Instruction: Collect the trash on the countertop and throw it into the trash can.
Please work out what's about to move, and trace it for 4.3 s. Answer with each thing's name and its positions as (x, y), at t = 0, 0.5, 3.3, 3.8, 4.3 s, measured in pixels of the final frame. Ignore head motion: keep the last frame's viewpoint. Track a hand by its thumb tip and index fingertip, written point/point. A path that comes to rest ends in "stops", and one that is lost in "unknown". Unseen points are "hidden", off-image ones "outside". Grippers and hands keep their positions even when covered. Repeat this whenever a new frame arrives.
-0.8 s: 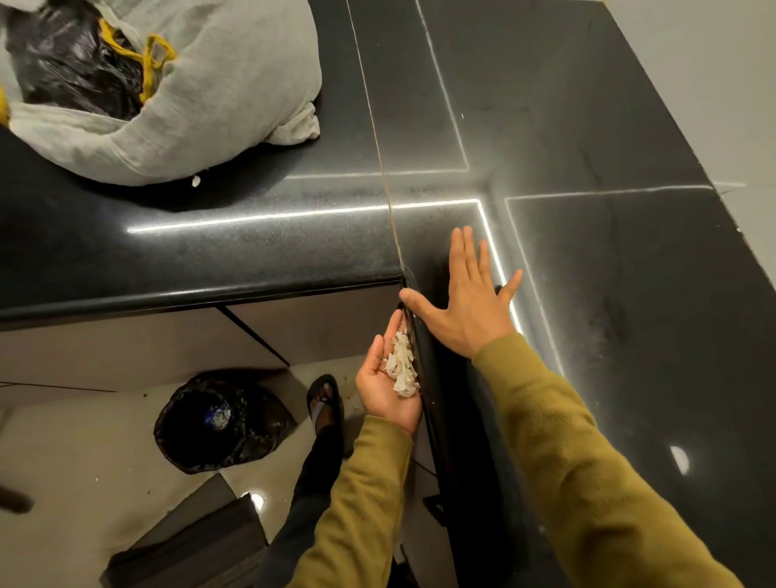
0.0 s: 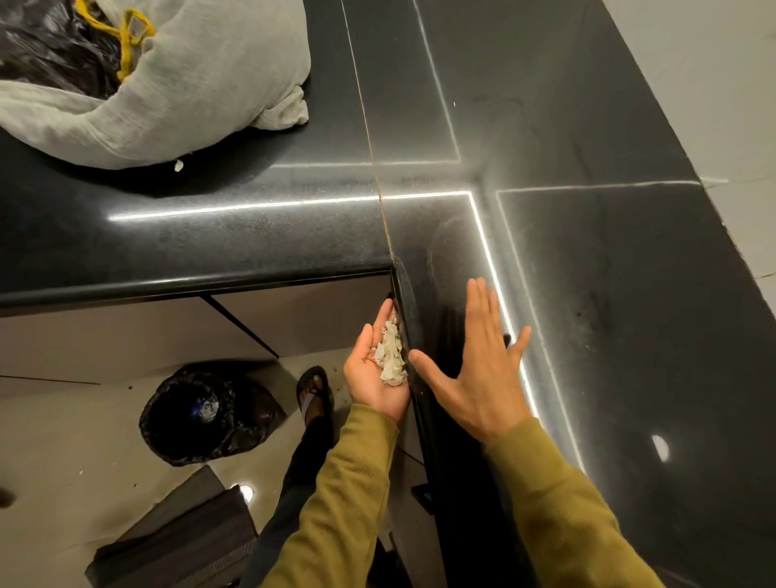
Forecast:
pile of white scraps: (389, 353) (391, 362) (200, 416) stops
left hand: (372, 331)/(396, 307) (379, 335)/(399, 314) (171, 410)/(187, 409) unknown
right hand: (413, 350)/(477, 278) (403, 331)/(466, 270) unknown

